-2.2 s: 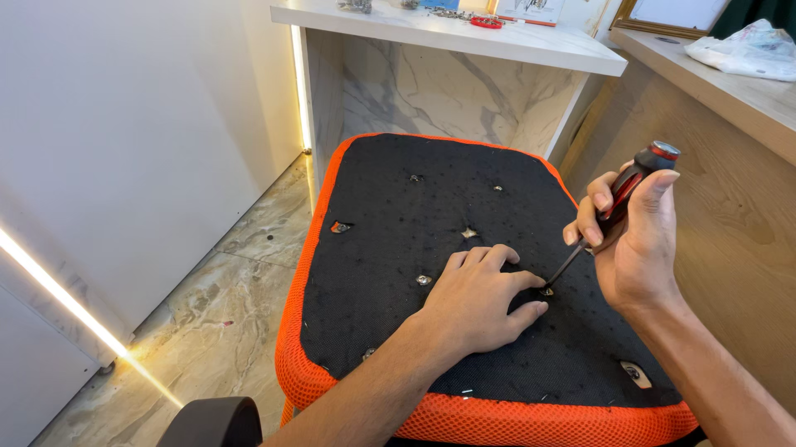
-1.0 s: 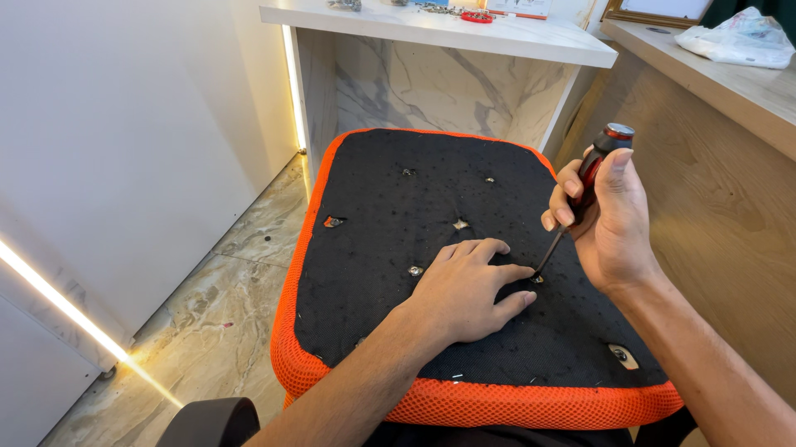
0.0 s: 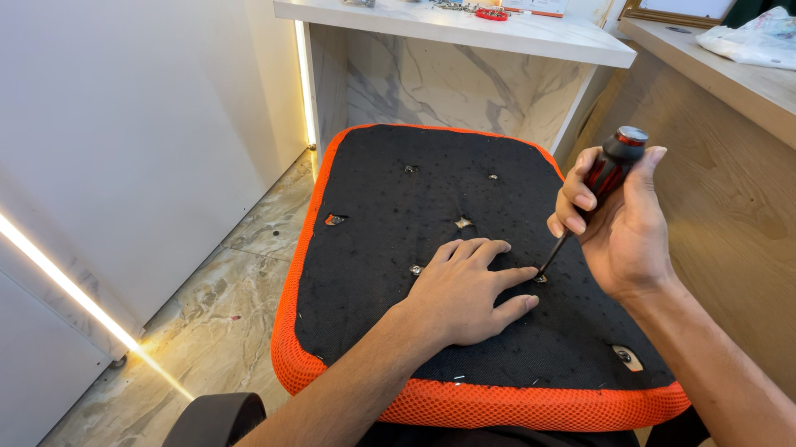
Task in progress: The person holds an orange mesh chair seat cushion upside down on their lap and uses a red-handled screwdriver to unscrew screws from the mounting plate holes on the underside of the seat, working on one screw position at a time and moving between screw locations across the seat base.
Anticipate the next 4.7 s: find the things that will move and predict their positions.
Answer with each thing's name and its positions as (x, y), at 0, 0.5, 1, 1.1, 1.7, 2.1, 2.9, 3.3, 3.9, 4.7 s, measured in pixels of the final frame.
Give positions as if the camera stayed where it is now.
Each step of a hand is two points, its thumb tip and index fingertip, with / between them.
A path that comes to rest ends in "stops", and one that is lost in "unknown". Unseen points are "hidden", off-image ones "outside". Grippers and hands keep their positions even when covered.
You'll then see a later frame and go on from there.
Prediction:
red and black screwdriver: (592, 195) (592, 197) (593, 198) (593, 198) (597, 196) (598, 200) (593, 199) (604, 193) stops
left hand: (533, 304)/(529, 278) (534, 304)/(529, 276) (533, 304)/(528, 279) (534, 304)/(530, 279) (535, 305)/(529, 278) (534, 304)/(530, 278) (531, 302)/(526, 276) (529, 294)/(502, 248) stops
right hand: (670, 142)/(585, 178) (680, 151)/(590, 168) (667, 159)/(598, 171) (678, 148)/(588, 169) (684, 144)/(595, 166) (684, 148)/(596, 167) (680, 153)/(593, 169) (689, 149)/(603, 167) (696, 134)/(600, 181) (700, 132)/(606, 182)

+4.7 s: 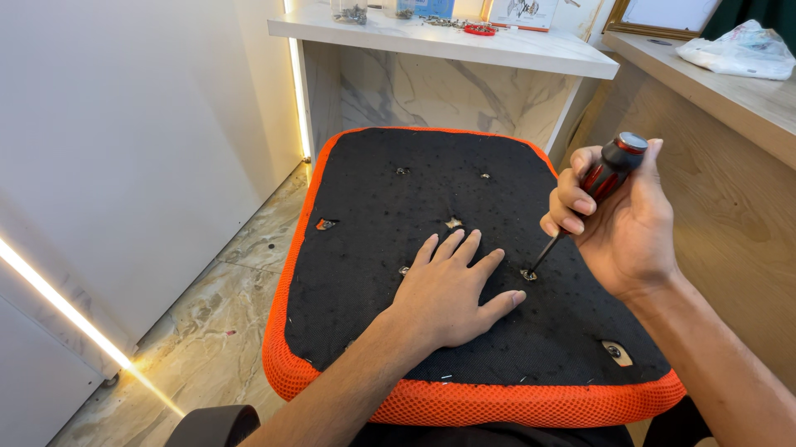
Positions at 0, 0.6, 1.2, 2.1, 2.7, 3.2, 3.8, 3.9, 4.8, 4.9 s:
left hand: (518, 298)/(494, 254) (520, 301)/(497, 256) (515, 314)/(505, 270) (392, 233)/(324, 207) (371, 222)/(326, 189) (370, 222)/(322, 196) (501, 292)/(465, 239) (523, 305)/(492, 256) (546, 322)/(520, 269) (546, 322)/(520, 271)
right hand: (671, 133)/(586, 183) (670, 141)/(578, 182) (675, 144)/(579, 190) (671, 133)/(589, 196) (654, 149)/(568, 184) (662, 144)/(574, 167) (666, 158)/(591, 164) (664, 152)/(586, 169) (571, 179)/(617, 112) (574, 176)/(601, 113)

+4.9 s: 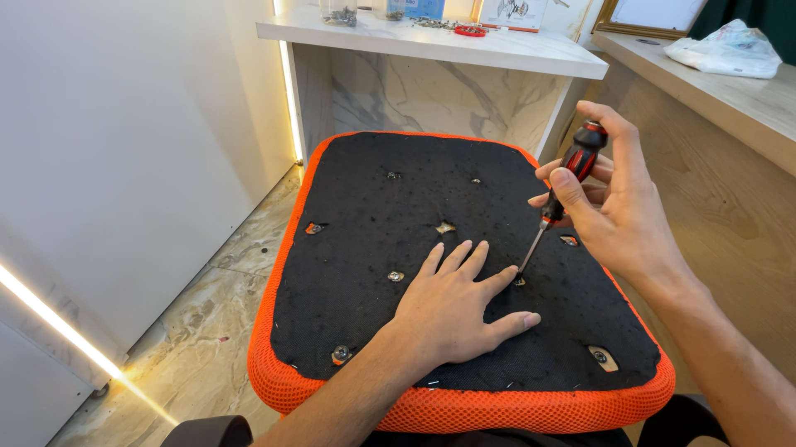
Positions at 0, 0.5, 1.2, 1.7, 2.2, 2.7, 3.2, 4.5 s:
red and black screwdriver: (562, 194) (554, 195) (551, 198) (552, 198) (549, 198) (544, 198) (548, 198) (554, 198)
right hand: (561, 177)/(588, 114) (539, 184)/(568, 110) (539, 195)/(566, 116) (538, 197)/(556, 108) (531, 207)/(556, 122) (531, 210)/(557, 127) (529, 214)/(566, 126) (537, 204)/(576, 119)

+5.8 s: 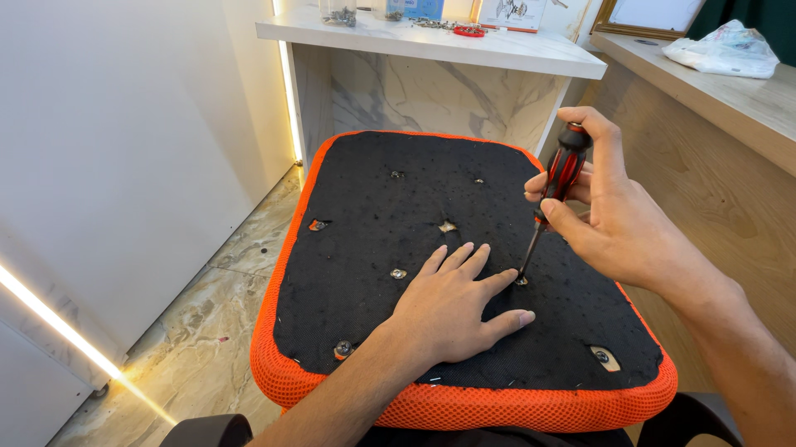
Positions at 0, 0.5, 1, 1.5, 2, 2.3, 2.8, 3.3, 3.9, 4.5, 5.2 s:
right hand: (538, 197)/(558, 105) (531, 207)/(543, 118) (529, 210)/(560, 122) (542, 214)/(574, 126) (535, 197)/(567, 105) (543, 202)/(587, 114) (540, 195)/(561, 110) (532, 211)/(565, 122) (533, 202)/(566, 115) (548, 206)/(568, 116) (526, 207)/(558, 114)

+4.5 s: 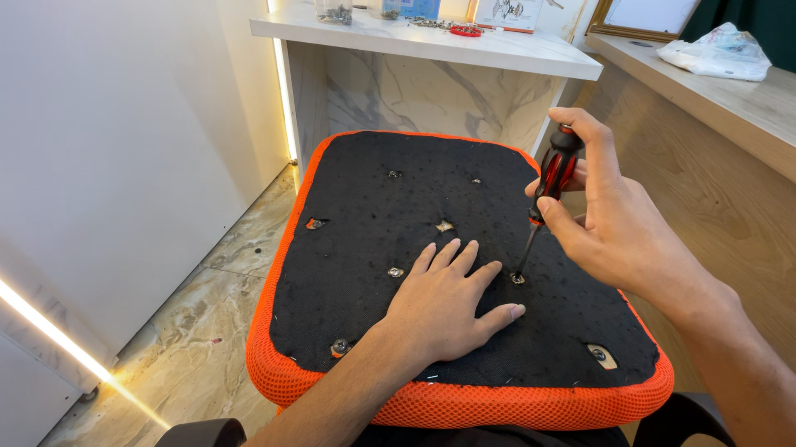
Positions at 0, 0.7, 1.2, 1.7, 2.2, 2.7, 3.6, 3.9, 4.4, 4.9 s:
red and black screwdriver: (547, 195) (542, 195) (529, 196) (535, 196) (553, 195) (556, 195) (559, 193) (563, 192) (551, 196) (552, 196)
right hand: (544, 204)/(564, 115) (523, 206)/(554, 114) (514, 208)/(533, 117) (528, 203)/(544, 115) (550, 204)/(581, 118) (544, 197)/(574, 114) (554, 195)/(580, 114) (554, 193)/(576, 105) (545, 208)/(571, 119) (541, 211)/(579, 127)

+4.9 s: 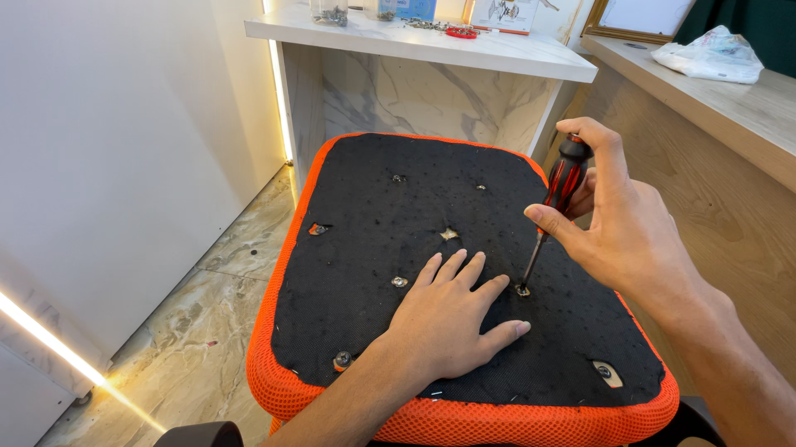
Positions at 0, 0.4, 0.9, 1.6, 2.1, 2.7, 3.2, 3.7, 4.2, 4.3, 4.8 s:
right hand: (543, 219)/(581, 135) (534, 216)/(569, 134) (538, 204)/(576, 122) (538, 210)/(578, 124) (550, 206)/(585, 122) (542, 212)/(577, 127) (535, 207)/(579, 125) (528, 201)/(557, 115) (555, 200)/(587, 119) (555, 207)/(595, 129) (540, 198)/(579, 123)

